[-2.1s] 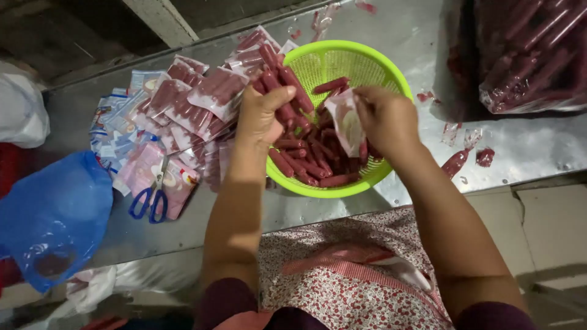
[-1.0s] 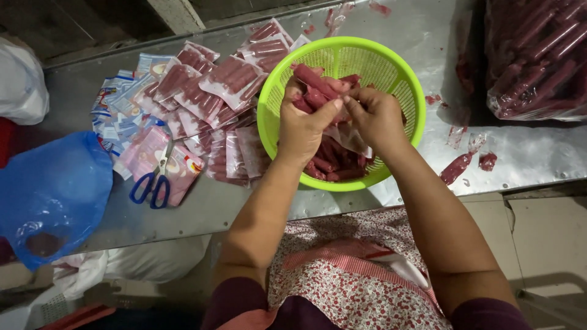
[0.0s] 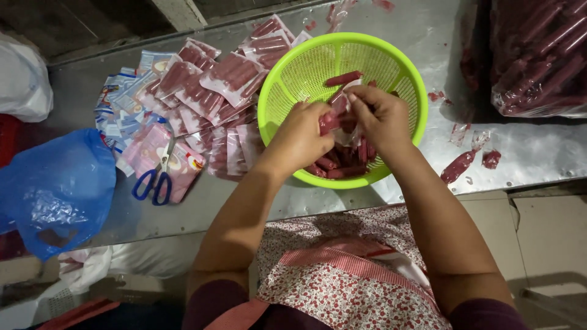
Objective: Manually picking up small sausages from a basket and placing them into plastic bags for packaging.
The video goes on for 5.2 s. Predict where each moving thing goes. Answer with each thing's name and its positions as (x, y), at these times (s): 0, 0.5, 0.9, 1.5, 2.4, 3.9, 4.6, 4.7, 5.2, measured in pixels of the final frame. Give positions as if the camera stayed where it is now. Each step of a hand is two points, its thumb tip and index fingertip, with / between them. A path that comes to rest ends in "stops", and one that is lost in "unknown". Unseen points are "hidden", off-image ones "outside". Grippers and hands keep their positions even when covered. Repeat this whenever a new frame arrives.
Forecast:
pink and clear plastic pouch: (347, 121) (355, 127) (347, 141) (346, 131) (330, 123) (332, 126) (333, 125) (327, 126) (329, 132)
handful of red sausages: (327, 121) (319, 133) (337, 122) (337, 137) (334, 132) (331, 139) (338, 139) (330, 140) (329, 144)
left hand: (332, 141)/(332, 120) (330, 146)/(324, 101) (346, 135)/(337, 120) (333, 138)/(344, 122) (322, 153)/(322, 121) (307, 157)/(309, 124) (257, 134)/(256, 120) (256, 138)/(251, 118) (247, 117)/(236, 107)
right hand: (344, 99)/(340, 92) (354, 98)/(350, 93) (341, 106)/(336, 99) (354, 108)/(350, 88) (345, 113)/(339, 119) (363, 122)/(329, 131) (337, 132)/(336, 124) (344, 129)/(336, 124) (346, 120)/(321, 119)

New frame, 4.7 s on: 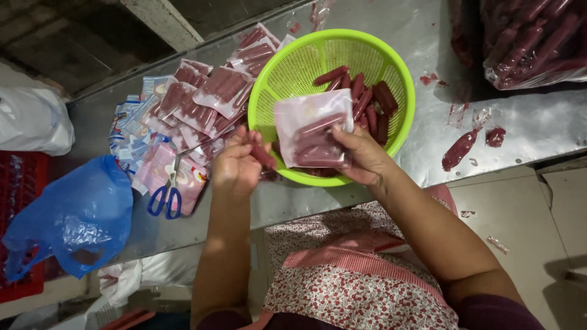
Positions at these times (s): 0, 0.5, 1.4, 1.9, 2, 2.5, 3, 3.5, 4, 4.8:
pink and clear plastic pouch: (314, 128) (307, 136) (303, 145) (312, 144) (313, 144) (311, 139) (299, 153) (176, 178) (205, 145) (235, 148)
handful of red sausages: (319, 141) (308, 148) (305, 155) (312, 152) (313, 152) (310, 146) (296, 162) (248, 153) (207, 145) (237, 148)
left hand: (250, 148)/(244, 129) (236, 130)/(225, 122) (275, 157)/(265, 140) (300, 153)/(290, 145) (298, 144)/(296, 142) (296, 148)/(288, 141) (292, 145)/(286, 143) (176, 188)/(177, 187) (197, 139)/(199, 145) (161, 169)/(147, 168)
right hand: (330, 129)/(324, 125) (321, 123)/(299, 124) (335, 122)/(293, 133) (318, 139)/(313, 140) (319, 137)/(316, 136) (325, 128)/(317, 129) (310, 138)/(293, 133) (328, 134)/(325, 118) (328, 150)/(325, 141) (337, 141)/(334, 131)

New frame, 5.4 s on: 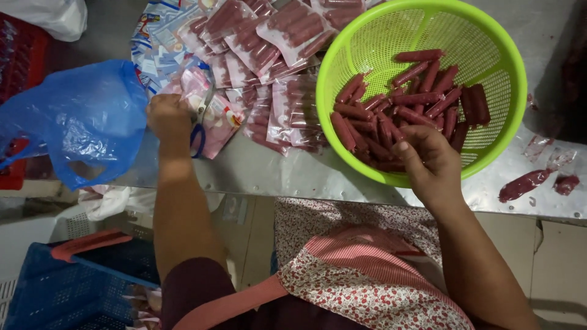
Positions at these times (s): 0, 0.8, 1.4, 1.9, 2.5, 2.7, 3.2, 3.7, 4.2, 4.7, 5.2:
pink and clear plastic pouch: (194, 90) (192, 82) (181, 85) (384, 154) (396, 153) (405, 129) (478, 95) (536, 101) (576, 138) (563, 164) (562, 155)
left hand: (188, 97)/(179, 96) (194, 91)/(184, 82) (149, 70)/(153, 65) (347, 204)/(351, 199) (344, 171)/(360, 179) (364, 147)/(360, 154) (469, 117)/(462, 81) (490, 103)/(490, 68) (427, 124)/(434, 90) (438, 80)/(427, 54) (430, 85)/(435, 56)
right hand: (402, 144)/(403, 130) (403, 144)/(403, 130) (398, 148)/(398, 134) (460, 119)/(365, 126) (419, 152)/(420, 157) (438, 139)/(417, 128) (472, 98)/(477, 100) (580, 91)/outside outside outside outside

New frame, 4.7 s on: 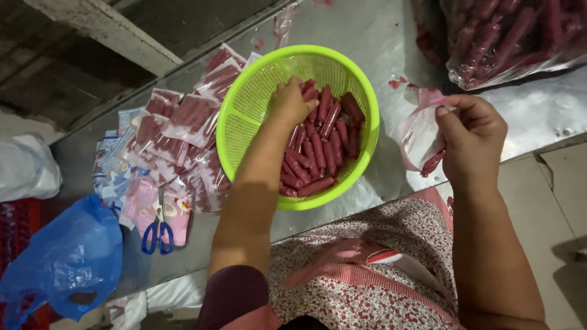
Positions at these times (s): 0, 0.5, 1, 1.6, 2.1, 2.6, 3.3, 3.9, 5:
pink and clear plastic pouch: (423, 133) (411, 129) (374, 131) (390, 131) (308, 120) (291, 143) (296, 146) (290, 148) (275, 164)
handful of red sausages: (309, 92) (301, 92) (272, 95) (286, 106) (278, 153) (269, 164) (287, 138) (292, 153) (279, 168)
left hand: (317, 101)/(301, 85) (307, 111)/(302, 87) (281, 115)/(280, 104) (285, 128)/(285, 104) (287, 176)/(284, 147) (272, 167)/(274, 137) (291, 149)/(287, 127) (276, 153)/(283, 141) (254, 166)/(247, 137)
right hand: (441, 108)/(443, 103) (430, 105)/(431, 101) (385, 105)/(385, 97) (406, 103)/(407, 96) (309, 113)/(303, 105) (289, 130)/(281, 125) (291, 128)/(283, 125) (305, 124)/(305, 101) (278, 151)/(273, 145)

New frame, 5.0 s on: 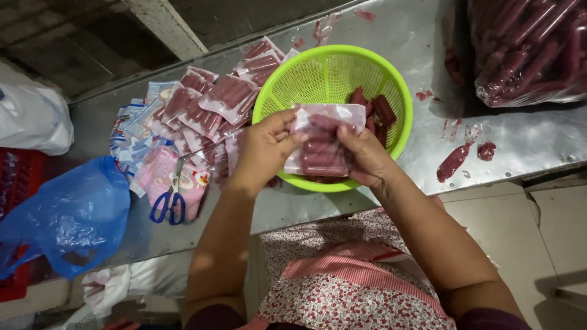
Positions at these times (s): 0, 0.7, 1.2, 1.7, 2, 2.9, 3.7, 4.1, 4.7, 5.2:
lime green plastic basket: (332, 118) (332, 118) (332, 118) (337, 115) (372, 105) (365, 110) (358, 109) stops
blue-handled scissors: (174, 188) (174, 188) (174, 188) (174, 188) (174, 188) (174, 188) (174, 188) (170, 186) (155, 195) (142, 221)
pink and clear plastic pouch: (324, 140) (321, 145) (223, 160) (205, 105) (225, 108) (263, 120) stops
handful of red sausages: (324, 147) (319, 151) (221, 164) (210, 109) (230, 111) (268, 120) stops
left hand: (304, 140)/(303, 111) (303, 129)/(298, 123) (226, 143)/(230, 146) (183, 89)/(192, 98) (209, 91)/(219, 93) (205, 146)/(200, 133) (150, 178)/(152, 177) (158, 193)/(140, 191) (168, 207)/(159, 203) (171, 195)/(160, 208)
right hand: (332, 127)/(322, 125) (341, 111)/(322, 124) (342, 124)/(330, 121) (337, 197)/(315, 176) (360, 192)/(345, 171) (339, 204)/(333, 176) (350, 193)/(344, 184) (360, 196)/(352, 184) (355, 198)/(348, 186) (354, 198)/(347, 183)

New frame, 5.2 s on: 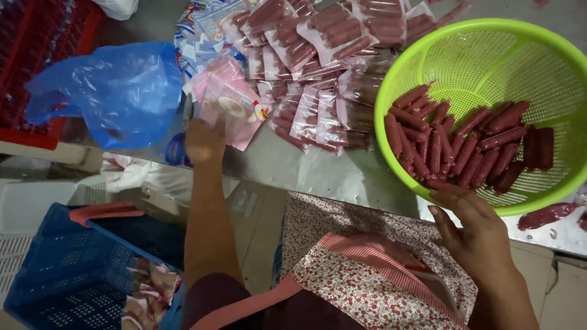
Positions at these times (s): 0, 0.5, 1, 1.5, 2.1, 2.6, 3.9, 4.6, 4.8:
pink and clear plastic pouch: (225, 103) (215, 103) (385, 160) (380, 214) (416, 218) (519, 261) (501, 137) (470, 137) (465, 135)
handful of red sausages: hidden hidden hidden hidden hidden (462, 138) (439, 104) (480, 130) (464, 131)
left hand: (222, 115)/(205, 123) (181, 124)/(187, 124) (382, 220)/(379, 172) (383, 236)/(371, 210) (405, 202)/(411, 201) (457, 183)/(480, 136) (437, 107)/(451, 91) (468, 142)/(512, 121) (462, 142)/(485, 103)
right hand: (432, 212)/(432, 194) (411, 208)/(410, 192) (378, 197)/(368, 181) (367, 209)/(379, 222) (439, 232)/(444, 220) (564, 259)/(570, 258) (542, 124)/(549, 103) (503, 110)/(496, 103) (493, 112)/(491, 105)

